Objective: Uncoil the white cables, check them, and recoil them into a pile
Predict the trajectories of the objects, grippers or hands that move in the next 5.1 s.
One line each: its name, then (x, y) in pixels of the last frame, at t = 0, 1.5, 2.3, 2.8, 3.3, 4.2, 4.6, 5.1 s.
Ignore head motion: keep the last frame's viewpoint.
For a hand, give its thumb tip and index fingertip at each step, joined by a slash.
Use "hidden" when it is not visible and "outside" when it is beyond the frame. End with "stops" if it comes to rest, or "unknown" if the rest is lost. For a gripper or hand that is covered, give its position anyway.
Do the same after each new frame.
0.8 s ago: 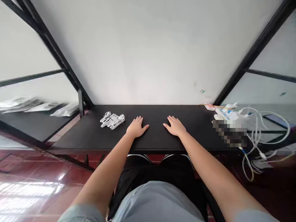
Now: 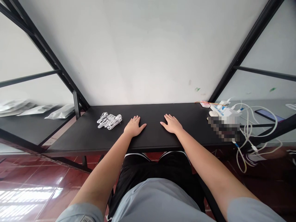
white USB cable: (116, 121) (114, 120) (145, 116) (149, 118) stops
left hand: (146, 124)/(140, 118) (113, 122)/(113, 120) (145, 119)/(146, 118) (149, 120)/(149, 119) (151, 114)/(149, 114) (152, 115)/(151, 115) stops

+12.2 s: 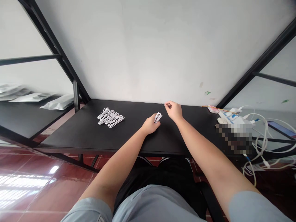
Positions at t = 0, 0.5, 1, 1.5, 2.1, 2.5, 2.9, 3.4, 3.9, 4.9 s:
left hand: (159, 123)/(159, 117) (159, 114)/(156, 119) (159, 106)/(160, 113) (160, 112)/(157, 115) (158, 111)/(156, 111) (159, 110)/(158, 110) (159, 109)/(159, 110) (159, 109)/(157, 108) (156, 105)/(155, 106) (155, 104)/(155, 105)
right hand: (166, 105)/(164, 105) (164, 111)/(163, 109) (159, 110)/(159, 110) (160, 113)/(160, 113) (164, 108)/(166, 110) (163, 109)/(164, 109) (162, 108)/(163, 109) (164, 107)/(164, 109) (168, 104)/(165, 109) (168, 105)/(166, 107)

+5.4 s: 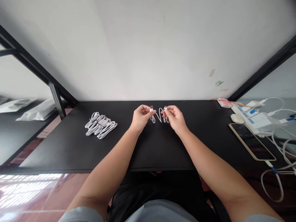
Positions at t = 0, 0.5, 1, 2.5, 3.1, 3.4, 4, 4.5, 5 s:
white USB cable: (160, 115) (159, 116) (158, 115) (157, 116) (158, 123) (159, 122) (159, 118) (159, 106) (160, 111)
left hand: (156, 111)/(150, 111) (155, 111)/(148, 111) (155, 111)/(150, 110) (154, 110)/(152, 109) (158, 122)/(151, 116) (153, 118)/(150, 121) (142, 101)/(140, 107) (135, 99)/(127, 105) (133, 97)/(127, 107)
right hand: (165, 109)/(166, 110) (165, 109)/(167, 110) (165, 109)/(165, 108) (165, 110)/(165, 107) (161, 120)/(164, 118) (161, 123)/(166, 124) (174, 102)/(178, 109) (182, 101)/(186, 106) (192, 97)/(189, 104)

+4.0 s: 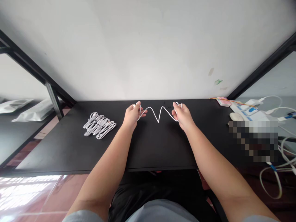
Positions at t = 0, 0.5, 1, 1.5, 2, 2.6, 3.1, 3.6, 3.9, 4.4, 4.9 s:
white USB cable: (158, 117) (159, 105) (160, 110) (160, 112) (160, 113) (160, 121) (160, 119) (159, 123) (159, 124) (161, 118) (160, 116)
left hand: (141, 100)/(140, 107) (134, 99)/(126, 105) (133, 96)/(126, 107) (129, 95)/(124, 104) (105, 96)/(117, 106) (150, 107)/(142, 112) (146, 106)/(140, 112) (149, 121)/(144, 118) (151, 119)/(148, 118) (158, 109)/(154, 117) (167, 127)/(161, 115)
right hand: (173, 102)/(178, 109) (181, 101)/(186, 105) (192, 96)/(188, 103) (199, 95)/(193, 104) (207, 93)/(198, 103) (178, 100)/(177, 107) (180, 99)/(178, 107) (164, 120)/(168, 117) (168, 119)/(170, 118) (165, 107)/(163, 115) (163, 110)/(159, 113)

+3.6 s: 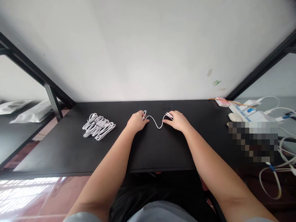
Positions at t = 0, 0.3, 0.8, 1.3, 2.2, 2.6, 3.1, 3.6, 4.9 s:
white USB cable: (158, 124) (158, 125) (160, 119) (159, 117) (154, 116) (159, 120) stops
left hand: (149, 121)/(144, 119) (150, 120)/(147, 119) (157, 110)/(153, 118) (166, 127)/(160, 116) (157, 119)/(154, 123) (163, 125)/(159, 124) (162, 118)/(157, 114) (162, 119)/(159, 118) (164, 122)/(156, 122)
right hand: (163, 121)/(168, 118) (167, 120)/(169, 119) (164, 108)/(162, 116) (162, 111)/(158, 113) (156, 117)/(155, 118) (157, 116)/(158, 119) (163, 111)/(162, 114) (163, 110)/(164, 116) (161, 112)/(162, 115)

